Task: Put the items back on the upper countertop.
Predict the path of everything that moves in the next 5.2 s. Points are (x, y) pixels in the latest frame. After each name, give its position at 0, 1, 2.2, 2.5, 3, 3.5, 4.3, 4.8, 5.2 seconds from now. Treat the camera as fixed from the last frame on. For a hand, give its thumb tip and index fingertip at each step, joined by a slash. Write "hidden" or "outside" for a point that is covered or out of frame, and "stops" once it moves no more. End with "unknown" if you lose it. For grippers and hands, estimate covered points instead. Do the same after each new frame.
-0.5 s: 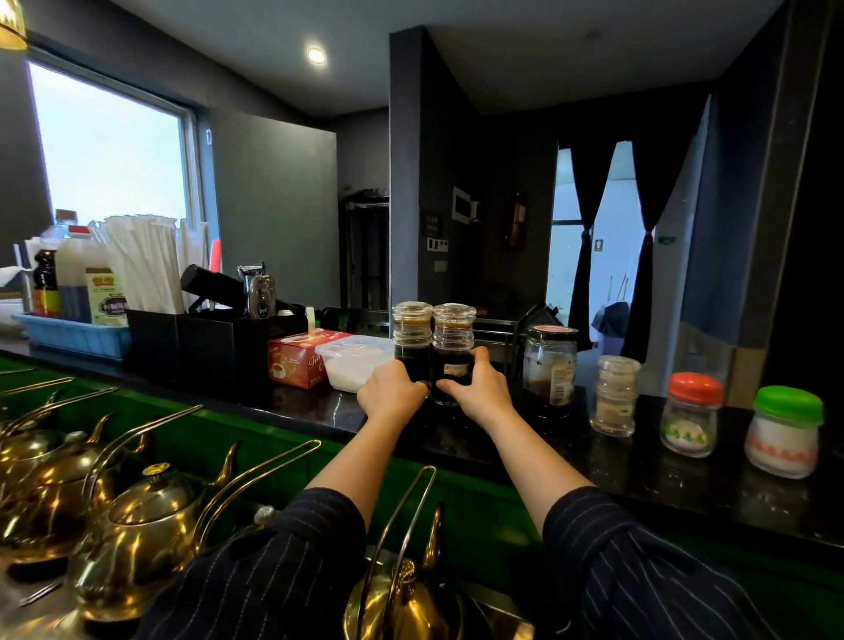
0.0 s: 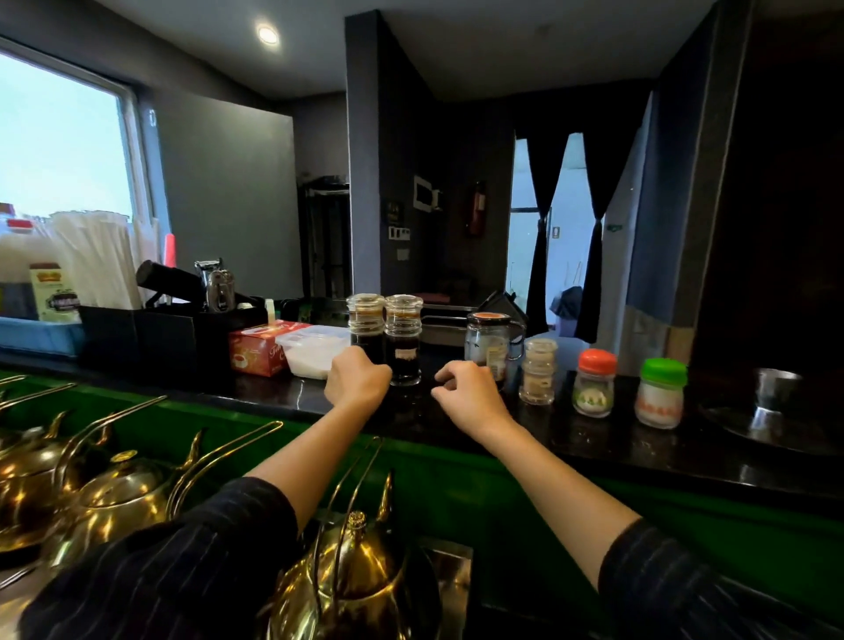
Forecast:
labelled jar with black and orange lid: (487, 350) (470, 348) (444, 345) stops
small clear glass spice jar: (538, 371) (513, 363) (479, 362) stops
shaker with red lid: (593, 383) (593, 383) (593, 383) (593, 383) (593, 383) (593, 383) (527, 367) (515, 363) (515, 363)
shaker with green lid: (661, 392) (661, 392) (661, 392) (661, 392) (661, 392) (661, 392) (571, 373) (547, 369) (545, 369)
left hand: (373, 371)/(369, 372) (501, 369)/(458, 367) (459, 368)/(419, 357) (458, 366)/(420, 361) (458, 365)/(420, 363) (501, 382)/(496, 372) (543, 383)/(523, 386) (519, 376)/(504, 379) (519, 373)/(503, 377)
right hand: (437, 385)/(436, 376) (504, 379)/(526, 364) (473, 371)/(487, 369) (478, 370)/(489, 373) (490, 389)/(501, 357) (556, 389)/(544, 395) (562, 392)/(579, 380) (537, 381)/(557, 372) (539, 378)/(552, 370)

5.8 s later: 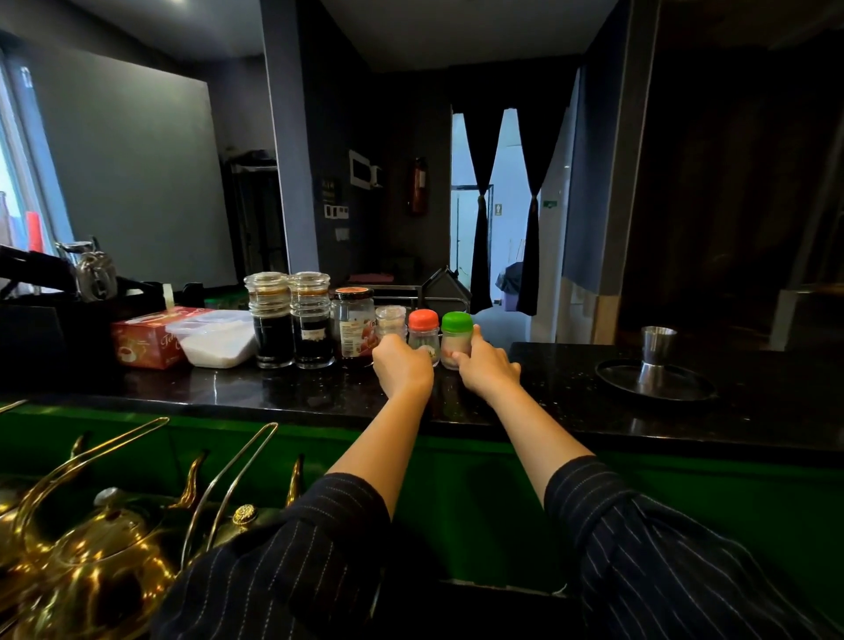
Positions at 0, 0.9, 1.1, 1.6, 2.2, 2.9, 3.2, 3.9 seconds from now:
steel jigger: (654, 356) (661, 351) (662, 350) (604, 341) (493, 307) (516, 343) stops
round black tray: (654, 381) (654, 381) (679, 385) (613, 383) (518, 365) (527, 363) stops
left hand: (428, 348)/(416, 353) (630, 363)/(612, 350) (685, 370)/(649, 350) (626, 352)/(605, 344) (516, 314)/(494, 307) (531, 350)/(515, 338) (528, 350)/(510, 339) (532, 354)/(503, 332)
right hand: (457, 347)/(479, 320) (705, 343)/(691, 336) (731, 394)/(730, 384) (650, 400)/(661, 394) (557, 377)/(558, 373) (560, 363)/(553, 364) stops

